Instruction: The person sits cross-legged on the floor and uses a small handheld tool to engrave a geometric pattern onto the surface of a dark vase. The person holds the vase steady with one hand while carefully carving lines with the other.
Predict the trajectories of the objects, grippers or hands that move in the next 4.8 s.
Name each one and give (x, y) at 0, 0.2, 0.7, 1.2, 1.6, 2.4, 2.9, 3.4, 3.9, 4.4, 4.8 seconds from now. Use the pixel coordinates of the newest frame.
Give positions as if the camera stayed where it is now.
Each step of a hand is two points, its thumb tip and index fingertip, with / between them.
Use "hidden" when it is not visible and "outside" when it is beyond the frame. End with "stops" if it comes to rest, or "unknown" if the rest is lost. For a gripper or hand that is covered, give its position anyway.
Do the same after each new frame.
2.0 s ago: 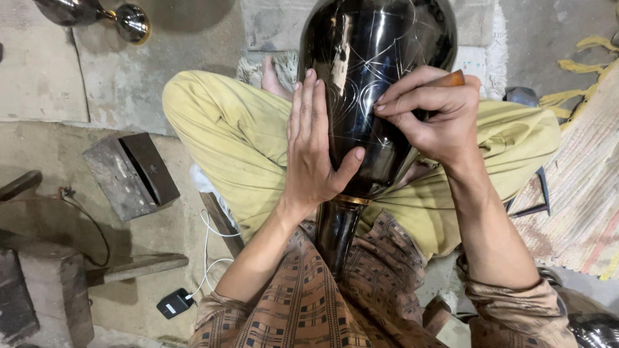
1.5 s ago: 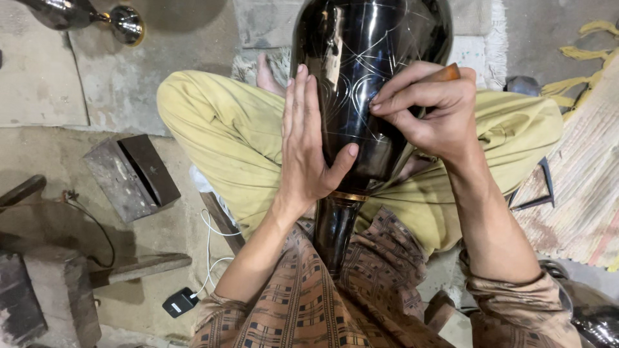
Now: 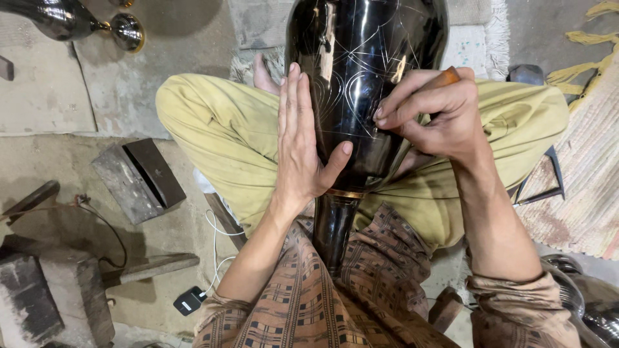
large black engraved vase: (361, 87) (362, 87) (361, 87) (364, 77) (362, 80) (362, 71) (362, 72) (361, 69) stops
orange-handled engraving tool: (436, 84) (437, 84) (439, 86) (469, 74) (467, 46) (469, 18) outside outside outside (462, 8) (471, 14)
left hand: (352, 139)/(298, 75) (353, 139)/(296, 75) (353, 137)/(296, 74) (354, 139)/(297, 72) (312, 104)/(280, 58) (301, 102)/(279, 59) (303, 103)/(282, 59) (314, 90)/(280, 56) (316, 90)/(280, 56) (316, 90)/(282, 54) (317, 91)/(283, 51)
right hand: (392, 113)/(386, 122) (392, 113)/(385, 117) (394, 111)/(390, 124) (412, 100)/(415, 104) (447, 30)/(452, 8) (416, 55)/(417, 31) (393, 58)/(390, 42) (396, 55)/(394, 50) (400, 55)/(398, 52) (404, 55)/(404, 53) (411, 56)/(410, 54)

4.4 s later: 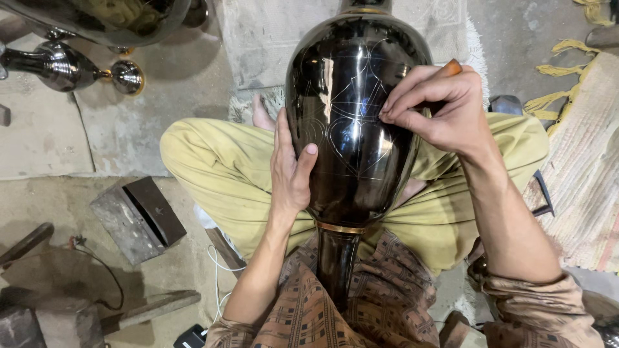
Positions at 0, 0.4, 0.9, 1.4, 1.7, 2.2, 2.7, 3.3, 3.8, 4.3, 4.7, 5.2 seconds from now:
orange-handled engraving tool: (441, 75) (449, 81) (457, 94) (465, 107) (470, 116) (470, 133) (470, 154) (468, 165) (463, 173) (458, 180) (455, 185) (451, 192)
right hand: (393, 112)/(392, 112) (399, 113)/(398, 114) (402, 116)/(403, 119) (406, 123)/(408, 125) (406, 129)/(410, 131) (408, 135)/(414, 136) (408, 144)/(417, 146) (409, 145)/(416, 148) (407, 147)/(415, 152) (405, 152)/(412, 157) (403, 154)/(409, 161) (399, 160)/(405, 166)

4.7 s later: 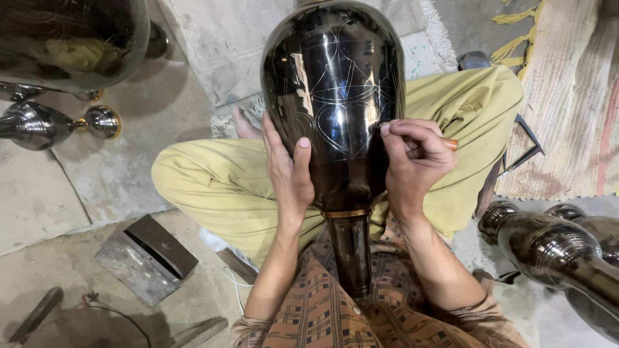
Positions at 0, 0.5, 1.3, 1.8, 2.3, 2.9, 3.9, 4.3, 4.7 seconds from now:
orange-handled engraving tool: (441, 143) (439, 150) (437, 157) (436, 159) (434, 162) (430, 166) (427, 170) (423, 171) (440, 154)
right hand: (386, 127)/(393, 131) (383, 133)/(391, 137) (381, 138)/(388, 141) (379, 140)/(384, 145) (374, 144)/(381, 149) (370, 149)/(377, 155) (372, 151)/(373, 158) (367, 155)/(369, 163) (383, 155)/(388, 156)

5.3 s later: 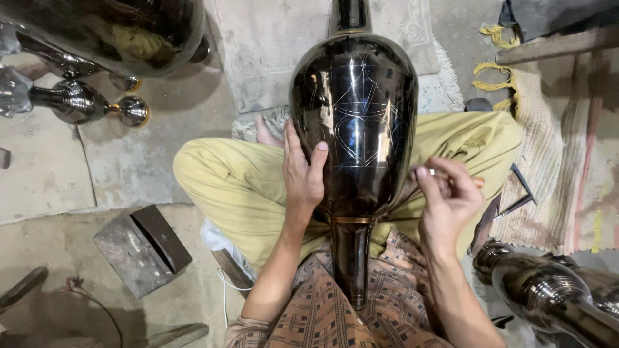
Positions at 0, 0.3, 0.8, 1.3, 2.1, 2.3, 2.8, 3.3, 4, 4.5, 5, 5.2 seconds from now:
large black engraved vase: (354, 126) (349, 125) (343, 121) (340, 117) (338, 116) (337, 116) (338, 117) (338, 116) (340, 118) (340, 119) (344, 121) (347, 121)
orange-handled engraving tool: (450, 177) (419, 131) (420, 131) (417, 133) (414, 129) (414, 131) (410, 131) (406, 128) (409, 124) (409, 120) (409, 116) (412, 116)
right hand: (420, 172)/(431, 160) (372, 125)/(384, 111) (371, 120)/(378, 115) (369, 122)/(371, 119) (367, 119)/(370, 117) (367, 120)/(368, 117) (363, 122)/(363, 119) (357, 124)/(357, 122) (360, 123)/(360, 121) (363, 125)/(361, 124) (366, 131)/(363, 131) (368, 125)/(365, 127)

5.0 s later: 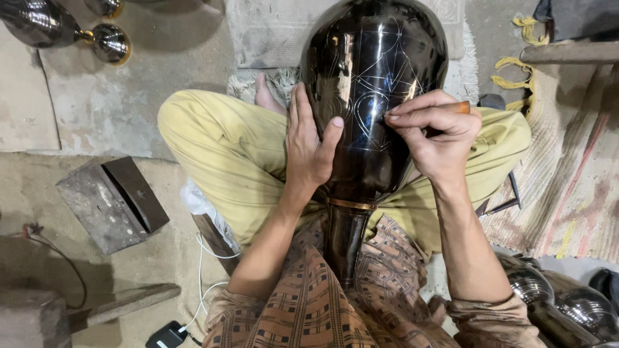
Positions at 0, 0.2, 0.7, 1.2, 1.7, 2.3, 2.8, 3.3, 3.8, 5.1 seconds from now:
large black engraved vase: (368, 101) (371, 101) (373, 103) (376, 104) (378, 105) (381, 104) (382, 100) stops
orange-handled engraving tool: (450, 109) (452, 109) (453, 108) (454, 110) (456, 113) (458, 118) (475, 69) (476, 62) (478, 67) (487, 106)
left hand: (339, 119)/(297, 85) (339, 118)/(299, 84) (337, 118)/(300, 84) (339, 118)/(301, 84) (341, 117)/(304, 82) (342, 118)/(307, 80) (345, 117)/(308, 80) (346, 117)/(306, 79) (347, 117)/(307, 79) (349, 119)/(312, 80)
right hand: (395, 117)/(393, 117) (398, 111)/(396, 112) (399, 114)/(397, 115) (398, 121)/(400, 123) (401, 128)/(403, 131) (405, 135)/(409, 138) (412, 93)/(420, 81) (415, 89)/(417, 86) (415, 91)/(422, 92) (425, 106)/(431, 107)

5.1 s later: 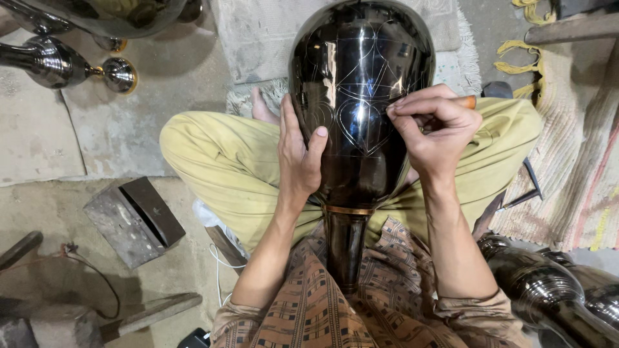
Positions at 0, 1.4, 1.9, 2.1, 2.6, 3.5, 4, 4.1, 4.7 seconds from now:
orange-handled engraving tool: (456, 103) (457, 130) (453, 140) (453, 139) (449, 146) (440, 159) (437, 160) (439, 158) (444, 136)
left hand: (321, 130)/(285, 95) (325, 128)/(287, 95) (324, 128)/(287, 94) (324, 128)/(288, 94) (324, 127)/(286, 96) (323, 126)/(284, 97) (323, 127)/(284, 96) (322, 128)/(286, 97) (329, 120)/(299, 68)
right hand: (395, 109)/(399, 111) (392, 119)/(401, 126) (391, 126)/(398, 130) (391, 124)/(400, 129) (389, 129)/(398, 134) (380, 141)/(385, 150) (377, 147)/(383, 155) (380, 145)/(386, 152) (389, 127)/(395, 119)

